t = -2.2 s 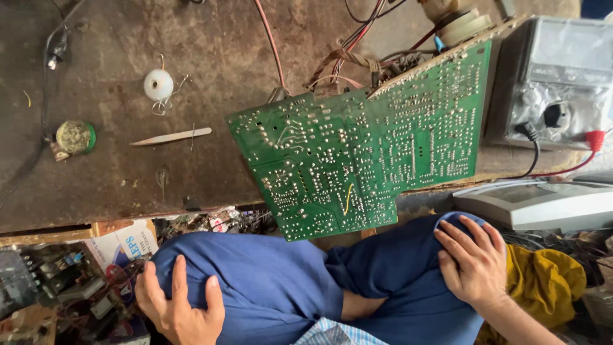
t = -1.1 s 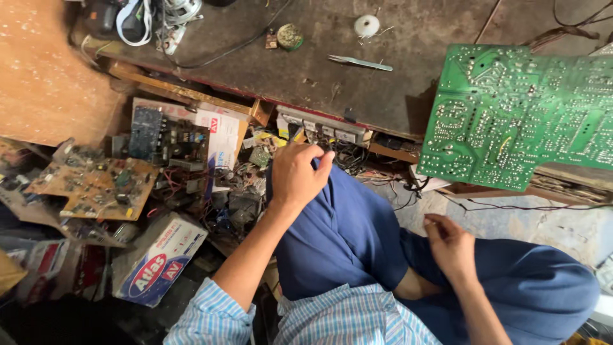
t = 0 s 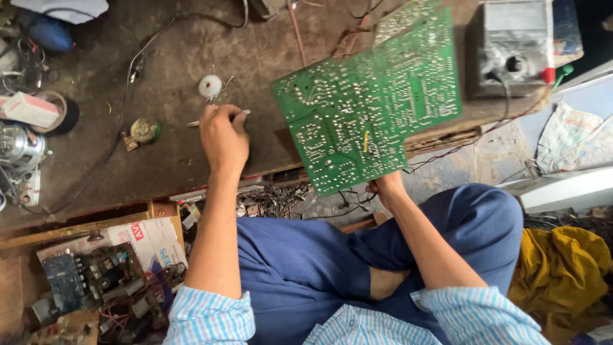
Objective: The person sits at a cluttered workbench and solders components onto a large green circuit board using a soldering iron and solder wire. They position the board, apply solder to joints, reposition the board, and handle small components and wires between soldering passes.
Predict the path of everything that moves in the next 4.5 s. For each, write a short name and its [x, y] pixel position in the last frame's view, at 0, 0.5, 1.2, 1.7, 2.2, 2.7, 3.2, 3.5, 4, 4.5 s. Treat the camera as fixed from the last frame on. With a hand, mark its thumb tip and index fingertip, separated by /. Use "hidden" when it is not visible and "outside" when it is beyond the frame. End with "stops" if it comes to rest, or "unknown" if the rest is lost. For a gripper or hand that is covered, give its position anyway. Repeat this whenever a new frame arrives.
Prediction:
large green circuit board: [367, 107] [367, 107] [360, 127] [365, 138] [368, 134] [368, 134] [364, 128] stops
yellow-handled soldering iron: hidden [499, 182] [493, 109] [524, 142] [512, 140] [526, 129] [517, 118] [538, 137] [504, 168] [494, 168]
short piece of solder wire: hidden hidden hidden [452, 207] [457, 217] [463, 194] hidden hidden hidden hidden
left hand: [242, 114]/[240, 113] [260, 175]/[263, 175] [297, 182]/[297, 183] [425, 198]/[433, 187] [429, 214]/[438, 199] [424, 183]/[430, 175] [427, 100]/[424, 94] [427, 103]/[426, 95] [429, 102]/[428, 97] [432, 105]/[431, 100]
right hand: [365, 152]/[364, 160] [466, 208]/[449, 205] [471, 152]/[454, 152] [456, 197]/[476, 179] [450, 201]/[467, 180] [456, 181]/[475, 166] [468, 161]/[471, 147] [519, 172]/[544, 154] [521, 195]/[536, 179] [512, 192]/[523, 179]

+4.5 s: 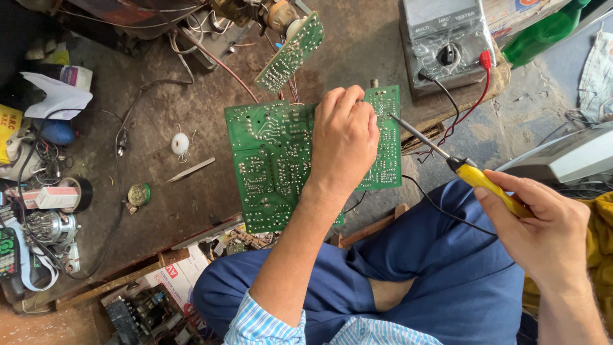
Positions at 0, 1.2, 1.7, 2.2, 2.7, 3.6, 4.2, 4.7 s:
yellow-handled soldering iron: [459, 166] [460, 166] [455, 164] stops
short piece of solder wire: hidden [384, 113] [382, 112] hidden hidden [370, 112] [368, 106] [375, 110]
left hand: [373, 118]/[368, 115] [374, 115]/[371, 111] [375, 114]/[371, 109] [377, 113]/[372, 108] [379, 114]/[373, 109] [359, 112]/[355, 109] [356, 102]/[354, 96] [358, 115]/[356, 116]
right hand: [481, 189]/[492, 173] [483, 190]/[493, 176] [478, 188]/[489, 170] [475, 189]/[482, 169] [474, 189]/[482, 169] [470, 185]/[478, 167] [469, 185]/[479, 166] [475, 183]/[485, 167]

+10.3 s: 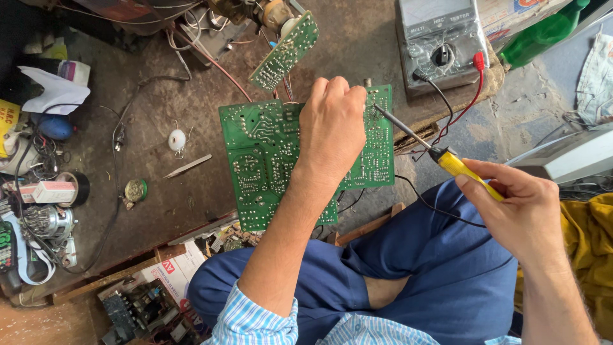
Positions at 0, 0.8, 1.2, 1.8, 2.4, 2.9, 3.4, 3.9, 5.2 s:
large green circuit board: [307, 154] [307, 154] [307, 154] [317, 149] [318, 134] [336, 116] [294, 150] stops
yellow-handled soldering iron: [441, 156] [443, 156] [443, 156] [464, 157] [431, 142] [444, 61] [482, 144] [483, 177] [432, 185]
left hand: [354, 105]/[357, 102] [356, 104]/[358, 105] [356, 104]/[359, 101] [369, 112]/[367, 107] [186, 219]/[186, 220] [172, 200]/[170, 197] [315, 196]/[301, 194] [304, 167]/[297, 163] [301, 159]/[300, 151]
right hand: [464, 180]/[469, 163] [468, 178]/[475, 161] [466, 178]/[474, 162] [438, 179]/[453, 178] [417, 137]/[420, 152] [425, 101]/[445, 95] [448, 169]/[468, 174] [448, 196]/[466, 202] [448, 219]/[461, 196]

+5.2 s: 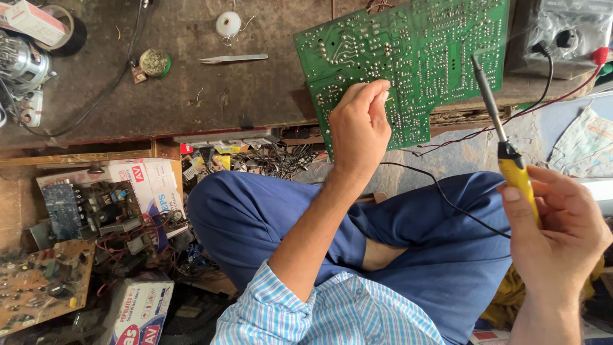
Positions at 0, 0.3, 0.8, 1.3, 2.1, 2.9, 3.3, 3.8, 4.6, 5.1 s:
yellow-handled soldering iron: [509, 156] [485, 159] [468, 152] [450, 145] [447, 144] [470, 146] [488, 147] [421, 182] hidden hidden
left hand: [383, 91]/[385, 82] [384, 89]/[382, 84] [385, 89]/[384, 83] [385, 88]/[385, 81] [385, 88]/[386, 83] [384, 89]/[384, 82] [385, 87]/[384, 81] [300, 140]/[286, 128] [340, 176]/[337, 159] [339, 122]/[332, 114]
right hand: [512, 190]/[534, 172] [495, 191]/[512, 177] [484, 185]/[497, 166] [467, 176]/[475, 158] [463, 179]/[473, 159] [483, 176]/[501, 159] [498, 190]/[514, 174] [408, 209]/[411, 190] [399, 140]/[402, 130] [419, 212]/[419, 194]

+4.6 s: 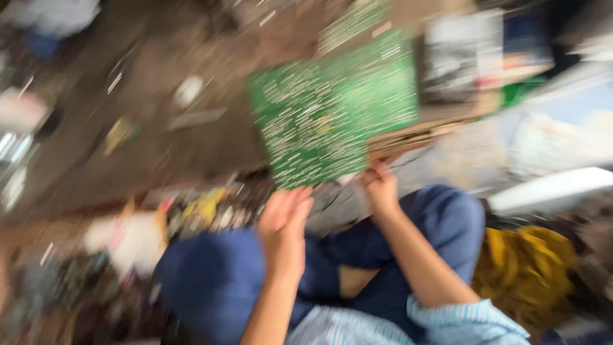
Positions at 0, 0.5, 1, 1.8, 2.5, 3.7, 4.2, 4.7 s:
black power cord with plug: hidden hidden hidden hidden [319, 260] [169, 248] [277, 203] [207, 193]
left hand: [304, 209]/[300, 194] [304, 158]/[298, 152] [315, 157]/[311, 157] [385, 266]/[394, 275] [367, 292]/[379, 275] [184, 246]/[176, 241] [256, 218]/[248, 199] [214, 197]/[205, 195]
right hand: [360, 167]/[362, 158] [387, 233]/[385, 215] [377, 214]/[367, 193] [330, 297]/[299, 223] [364, 272]/[313, 251] unknown

